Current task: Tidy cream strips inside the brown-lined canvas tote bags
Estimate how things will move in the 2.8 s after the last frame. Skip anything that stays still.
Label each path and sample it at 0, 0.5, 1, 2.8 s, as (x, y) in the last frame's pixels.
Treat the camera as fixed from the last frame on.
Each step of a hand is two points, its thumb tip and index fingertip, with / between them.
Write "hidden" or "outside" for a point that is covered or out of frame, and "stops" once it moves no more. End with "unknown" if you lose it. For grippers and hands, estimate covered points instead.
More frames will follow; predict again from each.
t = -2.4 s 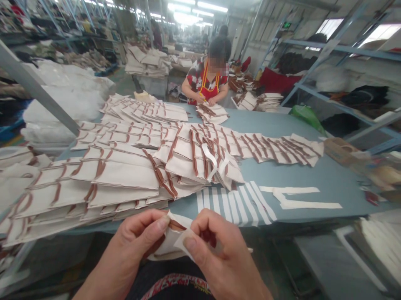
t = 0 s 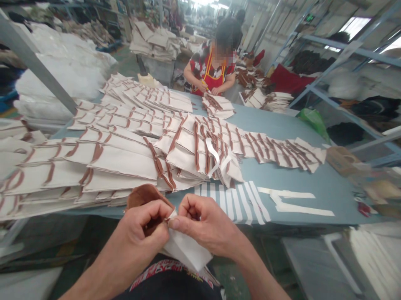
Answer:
brown-lined canvas tote bag: (166, 229) (159, 251) (148, 272) (153, 215)
cream fabric strip: (188, 246) (184, 275) outside (166, 242)
left hand: (171, 224)/(170, 235) (165, 239)/(166, 245) unknown
right hand: (165, 220)/(184, 224) (164, 226)/(182, 231) (157, 272)/(142, 231) (172, 220)/(172, 227)

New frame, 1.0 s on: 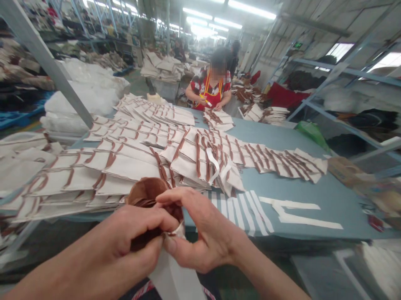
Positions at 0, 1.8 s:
brown-lined canvas tote bag: (160, 242) (161, 208)
cream fabric strip: (185, 279) (172, 230)
right hand: (166, 244)/(156, 212) (177, 211)/(178, 217)

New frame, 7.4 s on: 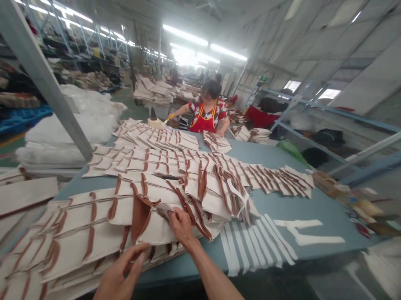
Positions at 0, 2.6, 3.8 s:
brown-lined canvas tote bag: (157, 223) (262, 294) outside
left hand: (143, 257)/(149, 250) (261, 284)/(254, 290) outside
right hand: (164, 215)/(167, 214) outside outside

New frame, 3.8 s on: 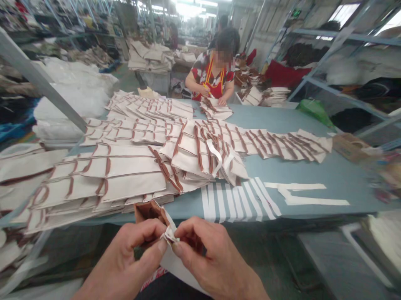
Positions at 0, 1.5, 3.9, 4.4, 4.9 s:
brown-lined canvas tote bag: (169, 246) (172, 224) hidden hidden (171, 206)
cream fabric strip: (217, 157) (217, 157) (213, 163) (211, 155) (211, 185)
left hand: (169, 238)/(165, 261) (164, 217)/(155, 240) unknown
right hand: (172, 243)/(174, 244) (165, 236)/(166, 243) (209, 143)/(211, 143) (205, 142)/(208, 142) (211, 161)/(211, 177)

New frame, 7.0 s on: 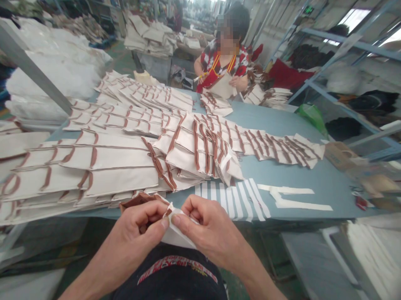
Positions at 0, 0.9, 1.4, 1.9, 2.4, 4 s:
brown-lined canvas tote bag: (162, 227) (146, 247) (147, 261) (172, 251) (171, 241) (177, 255)
cream fabric strip: (180, 227) (169, 263) (164, 296) (164, 281) (163, 268) (170, 296)
left hand: (173, 217)/(173, 230) (159, 228)/(158, 245) (157, 247)/(154, 270) (149, 240)/(150, 255) (150, 231)/(160, 242) unknown
right hand: (170, 217)/(187, 227) (158, 223)/(171, 237) (166, 255)/(141, 241) (164, 242)/(179, 247) (167, 242)/(176, 242) (188, 254)/(186, 267)

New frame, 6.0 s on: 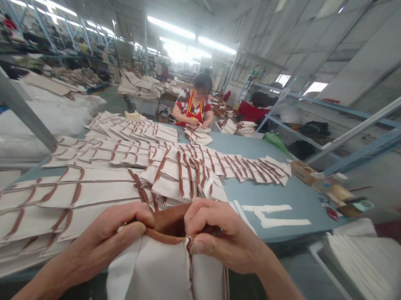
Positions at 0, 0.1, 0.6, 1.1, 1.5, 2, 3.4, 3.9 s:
brown-lined canvas tote bag: (169, 262) (174, 263) (175, 278) (168, 293) (160, 299) (149, 299) (143, 295) (147, 284)
cream fabric strip: (123, 268) (114, 288) hidden hidden hidden hidden hidden hidden
left hand: (143, 221)/(141, 235) (154, 226)/(165, 230) (170, 239)/(171, 259) (157, 268)/(157, 287) (158, 269)/(150, 283) (143, 259)/(145, 268) unknown
right hand: (189, 256)/(193, 258) (185, 251)/(190, 252) (191, 254)/(194, 244) (168, 282)/(187, 270) (172, 270)/(184, 272) (168, 257)/(175, 263) (159, 250)/(168, 251) (163, 265)/(163, 271)

